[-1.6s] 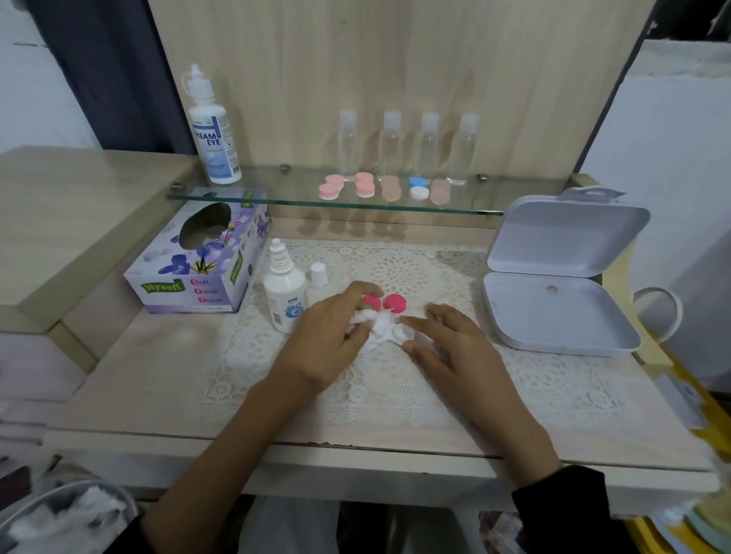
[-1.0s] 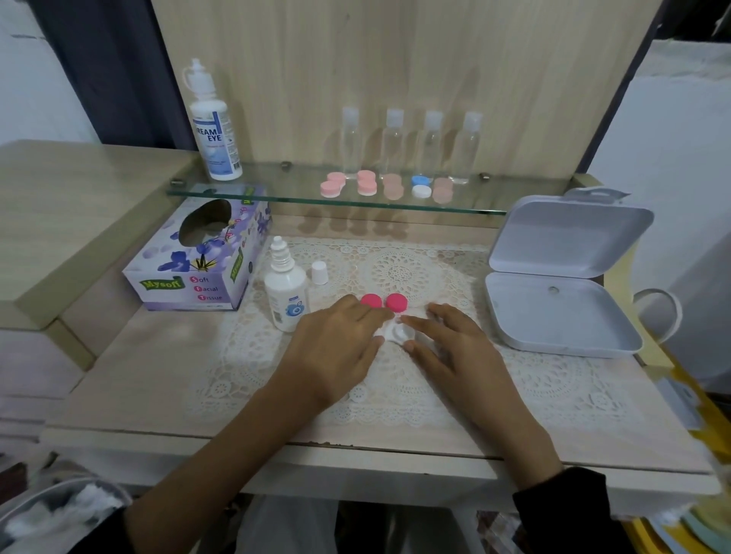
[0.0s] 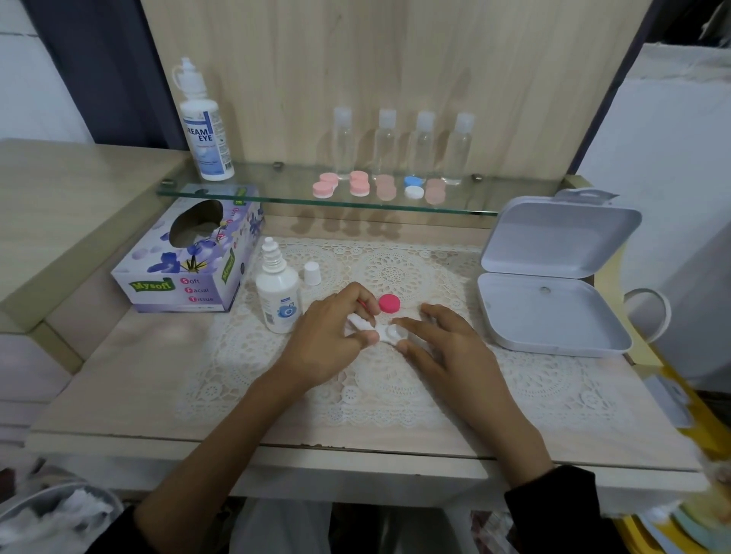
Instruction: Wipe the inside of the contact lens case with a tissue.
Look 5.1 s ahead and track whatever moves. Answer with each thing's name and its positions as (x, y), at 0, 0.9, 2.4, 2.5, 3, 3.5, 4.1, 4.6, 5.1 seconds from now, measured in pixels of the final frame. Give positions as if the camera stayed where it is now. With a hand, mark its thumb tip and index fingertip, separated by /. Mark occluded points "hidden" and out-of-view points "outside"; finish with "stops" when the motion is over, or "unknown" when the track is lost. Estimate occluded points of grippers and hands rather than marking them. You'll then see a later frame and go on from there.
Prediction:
crumpled white tissue: (360, 324) (375, 332) (363, 327) (363, 327) (360, 334) (375, 344) (364, 338) (350, 332) (354, 312)
left hand: (377, 335)/(377, 313) (371, 323)/(389, 296) (380, 333)/(365, 307) (380, 334)/(360, 309) (374, 342)/(355, 333) (393, 350)/(385, 335) (377, 345)/(385, 337) (361, 344)/(371, 338) (351, 315)/(360, 296)

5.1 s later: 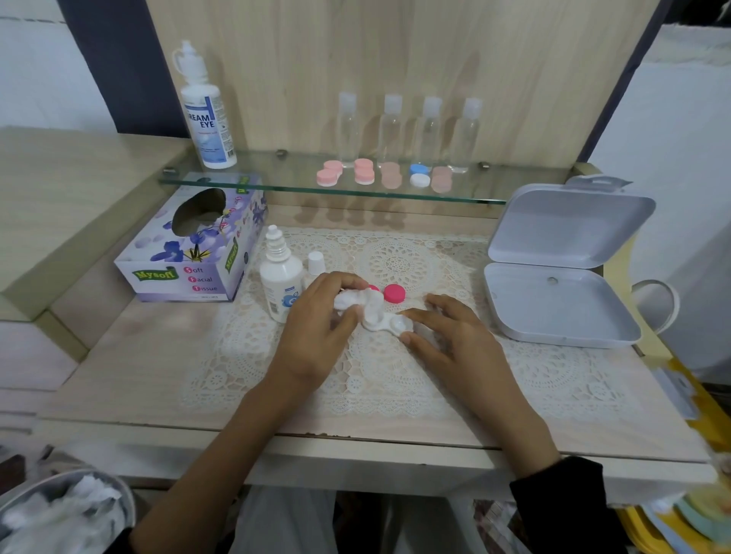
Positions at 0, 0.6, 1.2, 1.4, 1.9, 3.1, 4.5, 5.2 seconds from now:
crumpled white tissue: (359, 302) (370, 318) (366, 312) (355, 289) (384, 315) (357, 318) (394, 316) (450, 308)
left hand: (355, 305)/(366, 285) (381, 324)/(385, 311) (379, 318)/(374, 305) (372, 290)/(371, 286) (362, 308)/(392, 300) (347, 316)/(358, 316) (382, 321)/(384, 308) (379, 323)/(376, 303)
right hand: (404, 333)/(400, 309) (404, 332)/(401, 309) (405, 331)/(400, 309) (405, 331)/(400, 310) (405, 333)/(400, 310) (405, 332)/(401, 309) (406, 327)/(406, 301) (435, 310)/(441, 309)

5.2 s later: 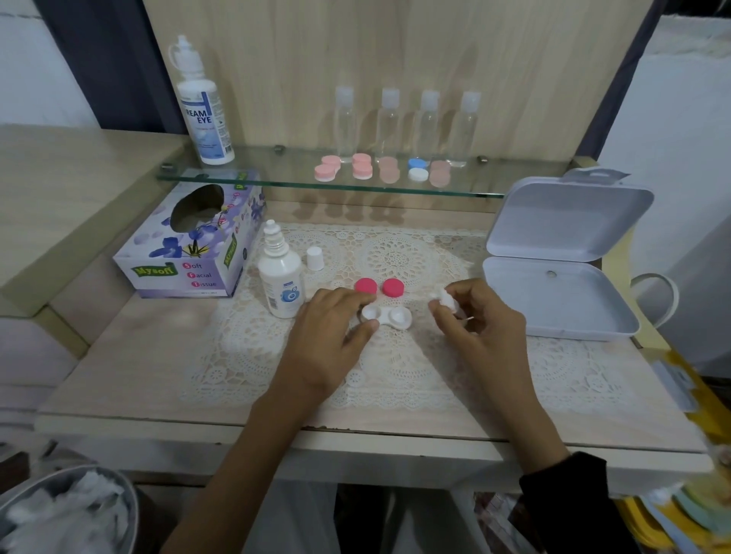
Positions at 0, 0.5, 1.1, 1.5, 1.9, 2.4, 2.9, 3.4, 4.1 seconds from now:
crumpled white tissue: (448, 302) (398, 307) (410, 310) (412, 310) (418, 308) (410, 309) (418, 288) (419, 296) (428, 299)
right hand: (433, 304)/(439, 303) (400, 308)/(401, 304) (395, 313)/(391, 311) (393, 324)/(398, 320) (401, 311)/(399, 309) (391, 312)/(397, 307) (408, 288)/(401, 292) (410, 296)/(403, 300) (418, 298)/(411, 305)

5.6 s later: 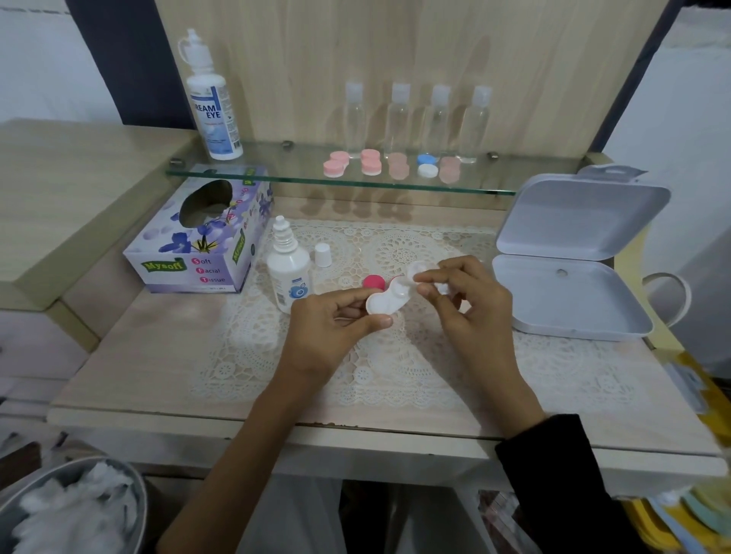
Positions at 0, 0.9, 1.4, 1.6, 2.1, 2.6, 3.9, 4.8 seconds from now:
crumpled white tissue: (432, 283) (394, 303) (401, 310) (398, 312) (405, 303) (426, 293) (424, 297) (433, 305)
right hand: (421, 285)/(417, 276) (394, 296)/(382, 287) (391, 304)/(383, 304) (385, 306)/(378, 308) (391, 301)/(385, 297) (417, 292)/(412, 290) (419, 299)/(414, 293) (424, 294)/(411, 288)

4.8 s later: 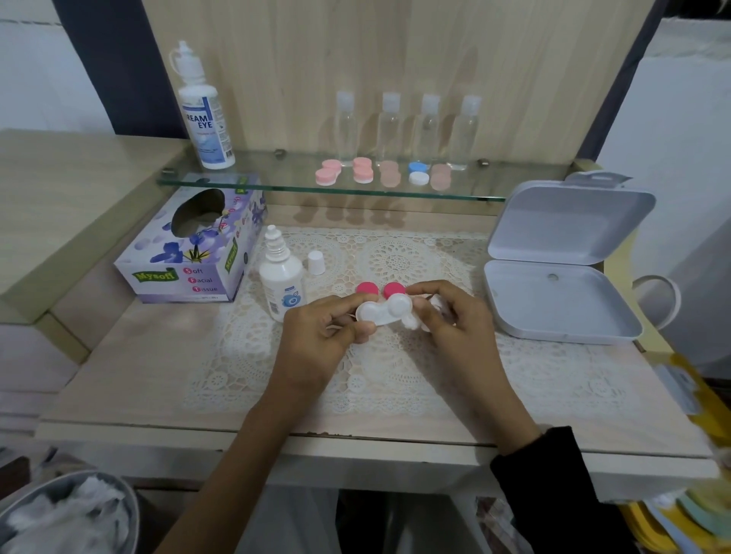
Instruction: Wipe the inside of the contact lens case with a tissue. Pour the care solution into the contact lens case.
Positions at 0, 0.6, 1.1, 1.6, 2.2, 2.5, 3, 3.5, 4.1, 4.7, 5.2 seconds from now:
white contact lens case: (384, 310) (381, 312) (380, 321) (361, 329) (336, 341) hidden hidden hidden hidden (377, 323) (384, 324)
crumpled white tissue: (425, 312) (422, 317) (444, 305) (359, 354) outside outside outside outside hidden hidden hidden
left hand: (371, 324)/(372, 289) (372, 320)/(371, 303) (378, 328)/(373, 303) (286, 347)/(297, 331) outside outside outside outside (243, 325)/(258, 304) (372, 316)/(371, 290) (292, 287)/(257, 251)
right hand: (416, 301)/(403, 295) (401, 321)/(395, 308) (420, 302)/(424, 298) (356, 354)/(340, 339) (40, 486)/outside outside outside outside (288, 345)/(275, 315) (386, 331)/(388, 305) (393, 331)/(393, 314)

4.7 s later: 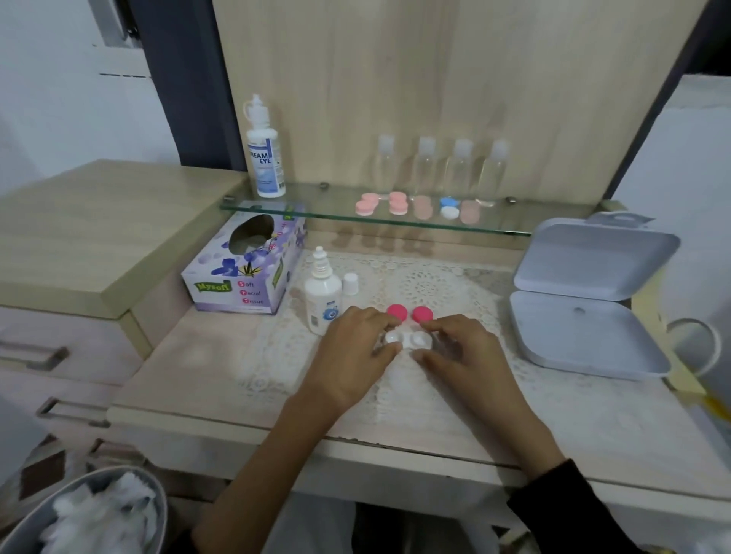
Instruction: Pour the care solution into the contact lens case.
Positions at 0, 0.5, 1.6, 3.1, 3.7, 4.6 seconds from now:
small white solution bottle: (323, 296) (318, 296) (343, 322) (352, 316) (351, 316) (376, 315)
left hand: (402, 335)/(402, 311) (334, 302)/(306, 269) (324, 346)/(350, 302) (326, 330)/(356, 301) (334, 330)/(358, 302) (362, 325)/(391, 296)
right hand: (414, 350)/(417, 326) (421, 350)/(421, 334) stops

